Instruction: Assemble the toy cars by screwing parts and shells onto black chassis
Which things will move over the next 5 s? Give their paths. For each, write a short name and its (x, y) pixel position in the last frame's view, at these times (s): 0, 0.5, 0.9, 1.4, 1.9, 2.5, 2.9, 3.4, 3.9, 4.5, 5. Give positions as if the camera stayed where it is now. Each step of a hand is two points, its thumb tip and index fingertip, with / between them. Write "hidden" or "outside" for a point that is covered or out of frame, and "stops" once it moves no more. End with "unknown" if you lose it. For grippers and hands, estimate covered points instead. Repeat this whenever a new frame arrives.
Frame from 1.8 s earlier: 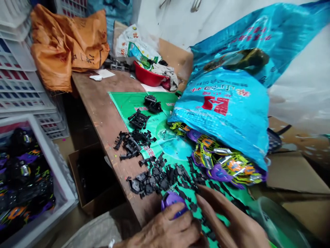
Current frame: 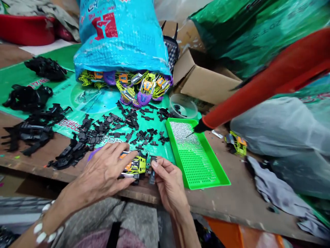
purple and lime toy car: (124, 163) (125, 164) (125, 164) (124, 163) (124, 163) (122, 163) (120, 161) (118, 161) (118, 159) (146, 169) (150, 168)
small black bumper part: (153, 170) (150, 166) (149, 165) (148, 162) (147, 161) (146, 159) (144, 158) (143, 162) (143, 162) (171, 174) (174, 175)
red electric screwdriver: (268, 81) (268, 81) (268, 81) (268, 81) (268, 81) (268, 81) (268, 81) (268, 81) (309, 66) outside outside
left hand: (129, 172)/(135, 155) (131, 172)/(136, 155) (132, 171)/(136, 154) (131, 170)/(136, 153) (130, 170)/(134, 155) (132, 171)/(133, 154) (127, 168)/(140, 156) (123, 168)/(138, 159) (124, 169)/(138, 158) (151, 175)/(166, 170) (164, 185)/(176, 172)
right hand: (151, 162)/(153, 167) (147, 157)/(150, 163) (146, 156)/(151, 164) (146, 155)/(151, 165) (144, 154)/(149, 165) (141, 158)/(153, 170) (142, 159)/(147, 168) (224, 134)/(236, 124) (240, 86)/(267, 78) (280, 153)/(288, 143) (265, 155)/(264, 158)

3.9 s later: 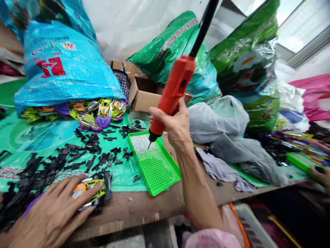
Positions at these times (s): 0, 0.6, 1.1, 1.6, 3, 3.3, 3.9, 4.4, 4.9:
purple and lime toy car: (77, 194) (110, 193) (112, 191) (110, 193) (115, 190) (115, 191) (117, 190) (111, 191) (111, 193)
small black bumper part: (108, 186) (137, 189) stops
red electric screwdriver: (171, 96) (221, 137) (221, 138) (219, 137) (158, 146) (157, 148) (146, 152) (207, 138) (224, 144)
left hand: (87, 204)/(101, 184) (117, 198)/(131, 186) (129, 203)/(139, 184) (118, 199)/(130, 187) (125, 198)/(134, 190) (125, 199)/(133, 191) (126, 197)/(134, 189) (117, 196)/(132, 188) (116, 198)/(130, 189)
right hand: (150, 109)/(165, 102) (186, 144)/(191, 137) (184, 148)/(187, 150) (183, 148)/(187, 148) (149, 143)/(155, 137) (151, 143)/(152, 135) (137, 157)/(144, 142) (179, 147)/(188, 133) (186, 151)/(196, 143)

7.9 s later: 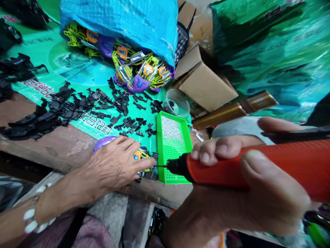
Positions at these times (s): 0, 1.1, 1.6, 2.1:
red electric screwdriver: (255, 169) (254, 169) (247, 167) hidden
left hand: (138, 170)/(149, 161) (136, 173)/(141, 158) stops
right hand: (235, 152)/(256, 140) (228, 155)/(251, 138) (218, 151)/(259, 121) (201, 149)/(231, 123)

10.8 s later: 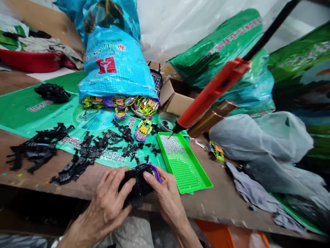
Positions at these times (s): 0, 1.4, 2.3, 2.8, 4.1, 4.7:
black car chassis: (137, 185) (127, 204) (127, 186) (111, 181) (119, 184) (112, 187)
purple and lime car shell: (152, 172) (136, 188) (137, 160) (117, 153) (127, 173) (116, 179)
left hand: (127, 194)/(135, 181) (115, 204)/(129, 182) (125, 170)/(132, 162) (100, 165)/(103, 159) (110, 201)/(131, 173) (93, 208)/(131, 172)
right hand: (146, 173)/(146, 174) (144, 189)/(140, 188) (153, 149)/(150, 150) (142, 142)/(140, 144) (106, 143)/(104, 148) (72, 168)/(72, 173)

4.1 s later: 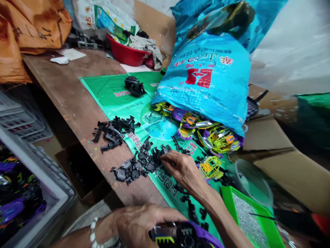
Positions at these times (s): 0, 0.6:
purple and lime car shell: (193, 234) (183, 237)
right hand: (164, 160)/(158, 163) (130, 169)/(126, 173)

